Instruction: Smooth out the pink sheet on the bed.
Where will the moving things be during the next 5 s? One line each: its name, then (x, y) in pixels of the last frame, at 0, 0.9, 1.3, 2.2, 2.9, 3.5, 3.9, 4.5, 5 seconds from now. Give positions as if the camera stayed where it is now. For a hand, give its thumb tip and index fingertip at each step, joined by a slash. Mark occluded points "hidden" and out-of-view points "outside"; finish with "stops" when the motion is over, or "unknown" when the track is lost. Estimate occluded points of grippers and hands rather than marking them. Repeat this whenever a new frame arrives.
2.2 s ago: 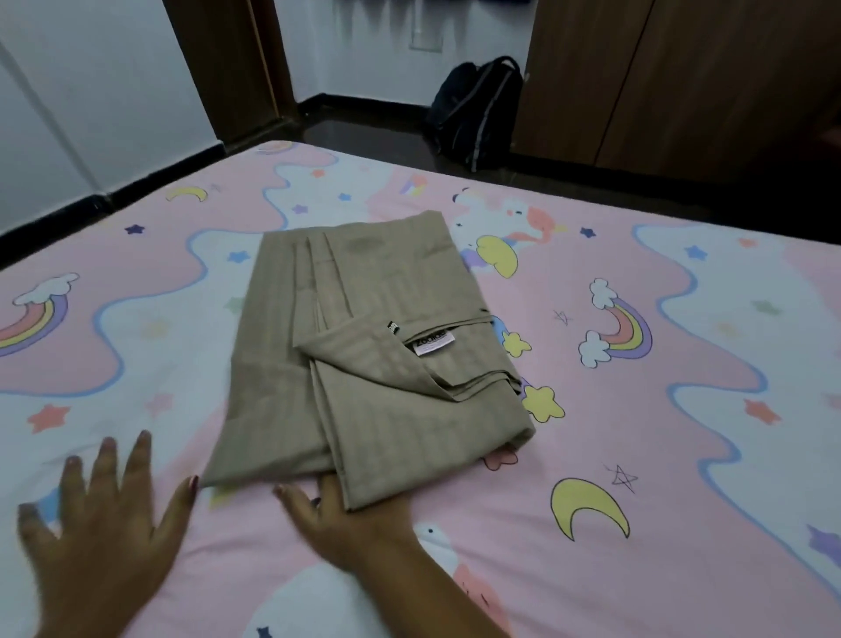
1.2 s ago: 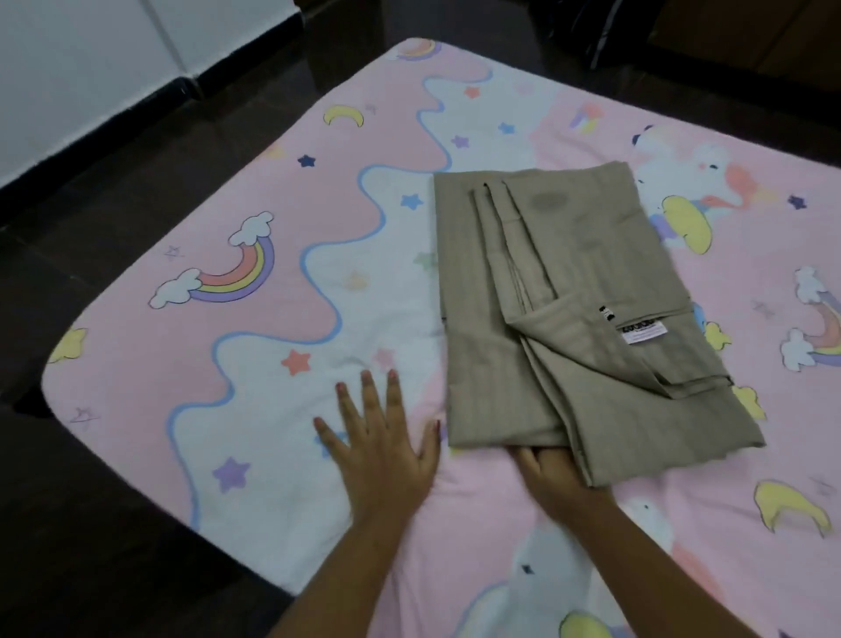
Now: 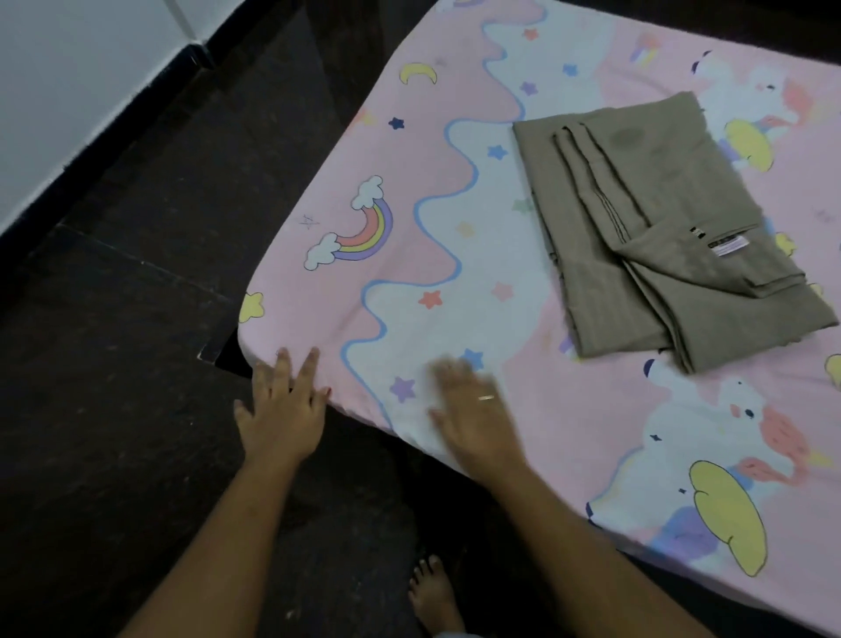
left hand: (322, 384)/(309, 346) (252, 336)/(257, 350) (187, 319)/(189, 339) (253, 310)/(261, 324) outside outside outside outside outside
right hand: (434, 400)/(441, 370) (373, 314)/(402, 286) (263, 322)/(266, 291) (253, 307)/(248, 285) (83, 210)/(117, 185) (113, 78)/(166, 73) outside/(181, 8) outside outside

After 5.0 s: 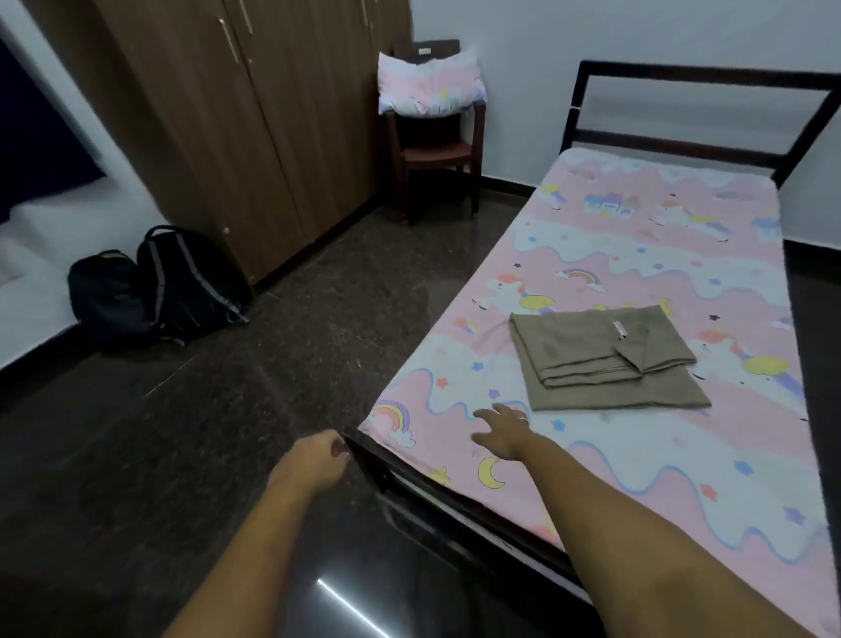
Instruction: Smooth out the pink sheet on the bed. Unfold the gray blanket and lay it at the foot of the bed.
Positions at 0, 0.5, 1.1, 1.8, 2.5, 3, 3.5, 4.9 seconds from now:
gray-khaki striped blanket: (605, 358) (605, 358) (605, 358) (605, 358) (605, 358) (583, 359) (586, 352) (613, 199)
left hand: (345, 452)/(342, 445) (362, 360)/(365, 360) (350, 274)/(353, 277) (443, 237)/(444, 240) (505, 263)/(507, 270) (529, 283)/(529, 287) (554, 281)/(549, 280) (633, 72)/(646, 84)
right hand: (473, 432)/(477, 409) (452, 374)/(472, 369) (414, 303)/(435, 306) (479, 283)/(497, 292) (515, 320)/(526, 340) (536, 348)/(533, 371) (571, 320)/(577, 327) (668, 94)/(698, 56)

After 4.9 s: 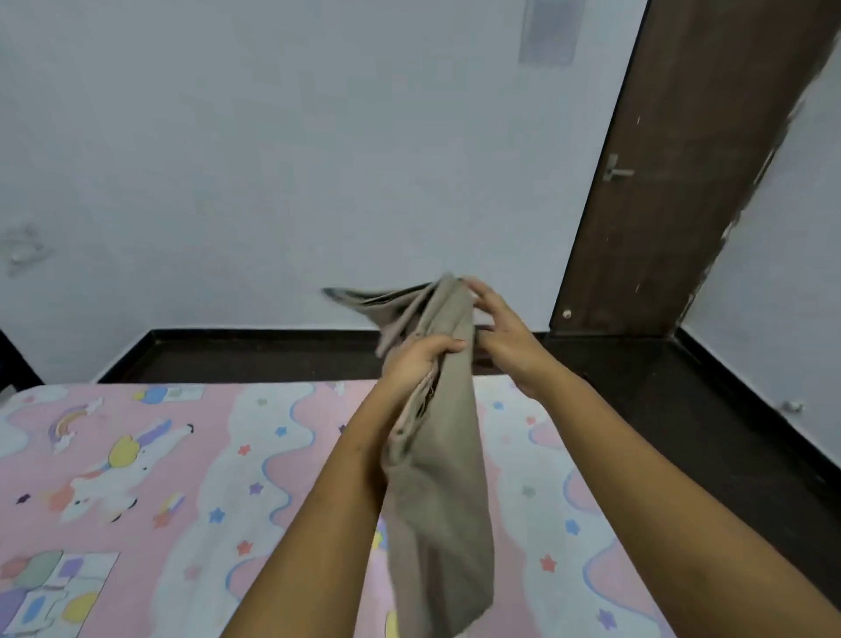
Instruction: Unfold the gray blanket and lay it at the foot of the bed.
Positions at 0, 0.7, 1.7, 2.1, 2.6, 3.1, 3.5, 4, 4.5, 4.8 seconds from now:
gray-khaki striped blanket: (438, 454) (395, 380) (448, 396) (487, 410) (487, 442) (414, 446) (460, 437) (467, 429) (417, 432) (458, 463)
left hand: (474, 346)/(470, 341) (356, 238)/(373, 231) (470, 300)/(457, 281) (432, 444)/(411, 427) (415, 357)/(418, 355) (466, 317)/(466, 315) (412, 409)/(407, 390) (406, 420)/(399, 421) (355, 288)/(366, 276) (456, 308)/(464, 320)
right hand: (461, 329)/(454, 283) (481, 319)/(437, 344) (448, 243)/(436, 258) (585, 157)/(579, 190) (579, 230)/(561, 252) (429, 369)/(437, 317) (495, 300)/(481, 280) (528, 278)/(509, 251) (468, 363)/(475, 306) (451, 341)/(436, 304)

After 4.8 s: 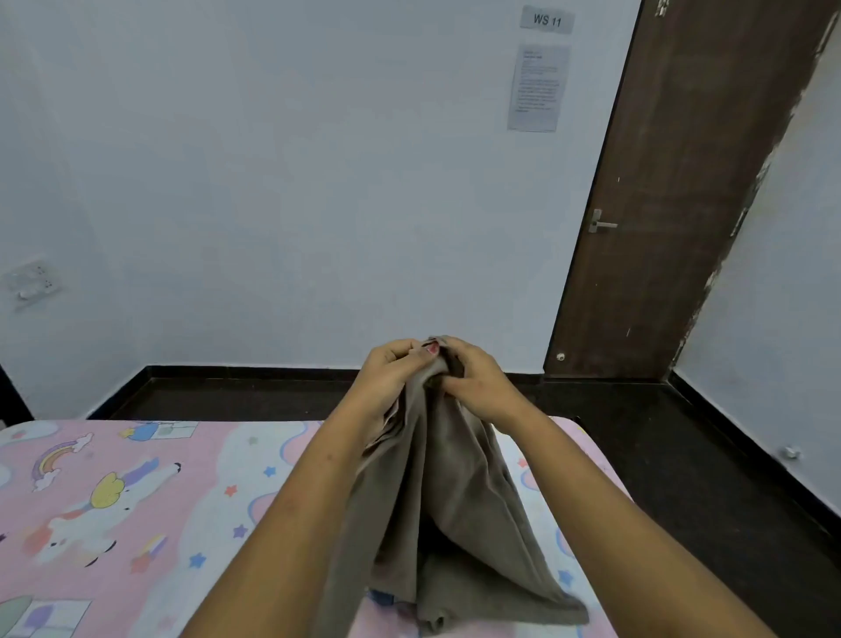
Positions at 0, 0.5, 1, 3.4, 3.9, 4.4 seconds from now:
gray-khaki striped blanket: (440, 500) (454, 529) (463, 514) (579, 475) (539, 508) (520, 529)
left hand: (436, 347)/(444, 358) (444, 402)/(446, 418) (321, 373)/(331, 363) (518, 256)/(520, 253) (509, 424)/(512, 392) (588, 466)/(559, 443)
right hand: (433, 378)/(420, 343) (451, 381)/(446, 377) (573, 353)/(568, 360) (630, 391)/(610, 375) (584, 401)/(621, 393) (548, 352)/(550, 363)

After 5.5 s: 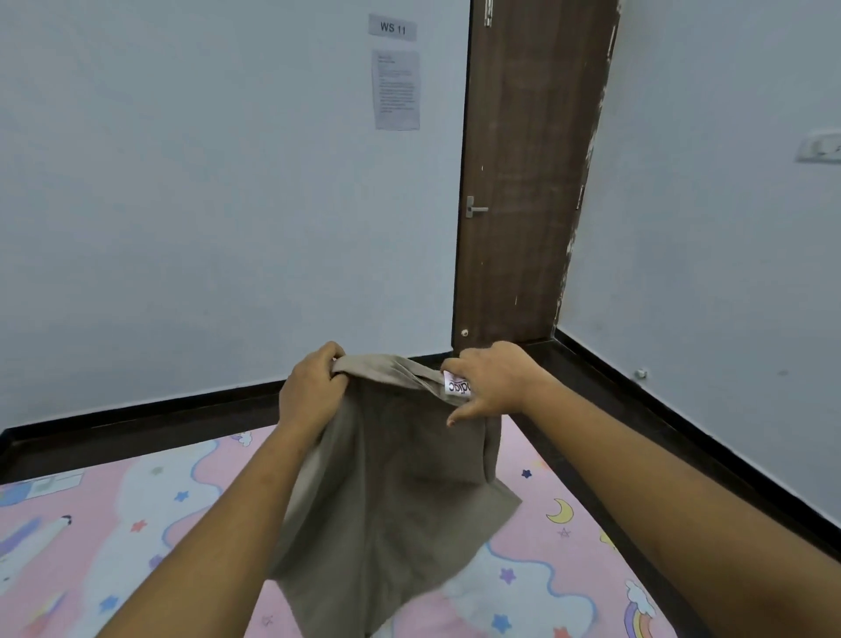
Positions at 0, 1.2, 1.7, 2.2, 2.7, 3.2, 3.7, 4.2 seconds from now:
gray-khaki striped blanket: (388, 487) (445, 565) (419, 248) (429, 448) (474, 590) (471, 588) outside outside
left hand: (336, 373)/(345, 367) outside (372, 108)/(346, 31) (336, 572)/(350, 552) outside outside outside outside
right hand: (443, 415)/(452, 373) (641, 603)/(621, 603) (662, 77)/(652, 43) (642, 487)/(621, 487) outside outside outside outside

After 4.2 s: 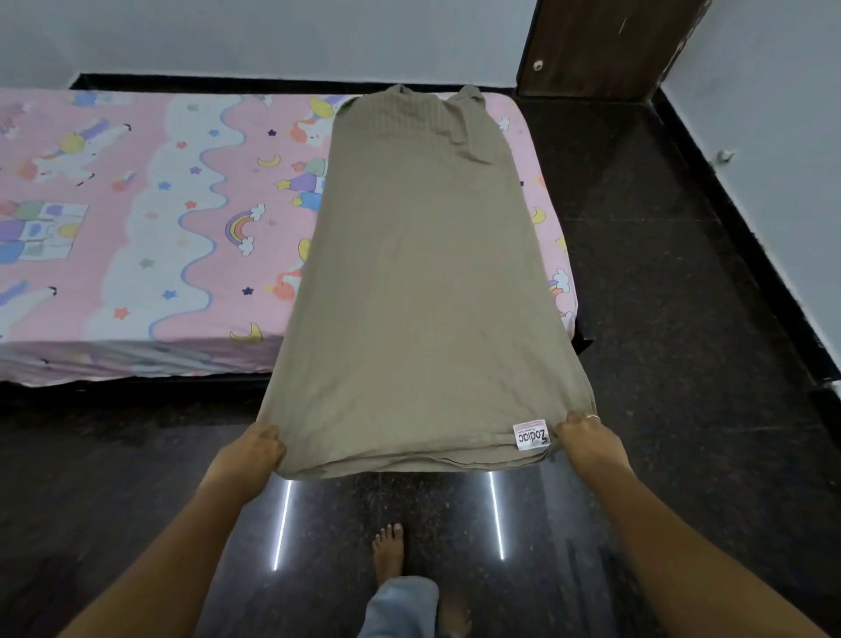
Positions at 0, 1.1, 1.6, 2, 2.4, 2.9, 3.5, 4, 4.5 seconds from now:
gray-khaki striped blanket: (423, 287) (413, 242) stops
left hand: (264, 452)/(281, 452) (327, 416)/(333, 417) (423, 350)/(423, 352) (545, 297)/(542, 300) (624, 249)/(621, 250) (585, 187)/(576, 192) (580, 115)/(576, 117) (549, 55)/(554, 48) (506, 4)/(506, 2)
right hand: (571, 430)/(561, 426) (499, 400)/(476, 392) (500, 352)/(487, 347) (599, 318)/(579, 308) (659, 247)/(637, 235) (626, 148)/(603, 140) (603, 69)/(581, 66) (573, 22)/(552, 23) outside

